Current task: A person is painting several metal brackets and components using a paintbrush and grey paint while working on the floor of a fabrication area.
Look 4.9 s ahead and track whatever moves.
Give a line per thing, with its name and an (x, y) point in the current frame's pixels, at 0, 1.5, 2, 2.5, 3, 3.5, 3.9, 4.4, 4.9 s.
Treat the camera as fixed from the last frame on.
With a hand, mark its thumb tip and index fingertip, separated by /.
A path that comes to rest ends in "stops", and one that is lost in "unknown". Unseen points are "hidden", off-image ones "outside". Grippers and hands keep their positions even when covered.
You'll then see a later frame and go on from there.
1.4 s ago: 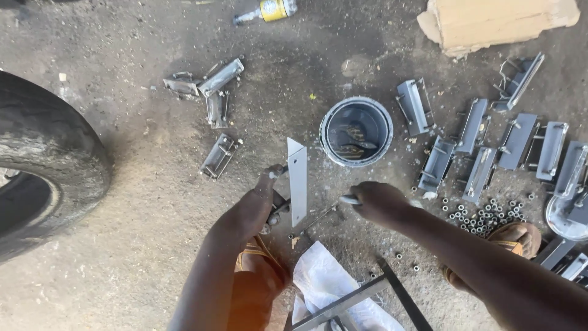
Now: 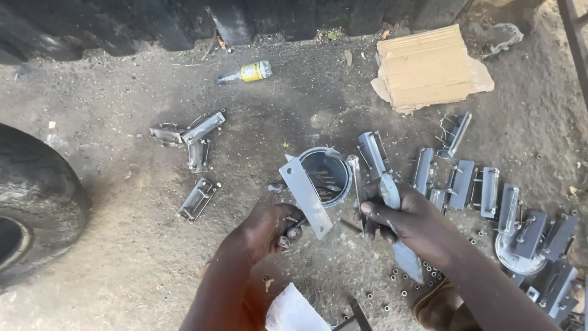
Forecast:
narrow metal clamp bar with bolts: (357, 195) (315, 206) (311, 198) (310, 196) (312, 196) (333, 193) (314, 189) (314, 189) (308, 193)
grey-handled paintbrush: (395, 207) (356, 202) (346, 210) (346, 210) (347, 208) (363, 196) (355, 201) (353, 203) (348, 207)
left hand: (269, 189)/(301, 216) (292, 209)/(299, 200) (289, 210)/(304, 219) (290, 204)/(307, 215) (286, 196)/(310, 219) (299, 208)/(312, 214) (290, 197)/(309, 214) (288, 198)/(307, 213) (282, 192)/(307, 215)
right hand: (369, 211)/(362, 206) (337, 221)/(338, 214) (327, 222)/(328, 212) (334, 227)/(331, 215) (340, 221)/(333, 209) (354, 199)/(352, 184) (344, 218)/(340, 214) (337, 223)/(336, 219) (330, 225)/(333, 224)

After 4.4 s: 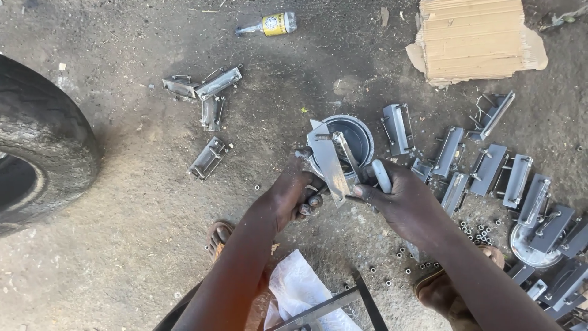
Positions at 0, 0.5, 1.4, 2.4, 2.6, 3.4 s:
grey metal bracket: (328, 165) (326, 163) (342, 180) (359, 187) (376, 190) (443, 113)
narrow metal clamp bar with bolts: (349, 158) (343, 161) (352, 184) (364, 185) (378, 186) (444, 112)
grey-handled paintbrush: (383, 178) (376, 182) (381, 178) (387, 181) (401, 178) (470, 110)
left hand: (308, 166)/(326, 184) (302, 159)/(326, 186) (328, 157)/(344, 184) (325, 163)/(340, 206) (318, 164)/(316, 191) (359, 203)/(335, 200)
right hand: (362, 198)/(360, 194) (355, 200)/(357, 198) (348, 196)/(365, 161) (366, 192)/(372, 182) (385, 194)/(389, 193) (446, 116)/(469, 115)

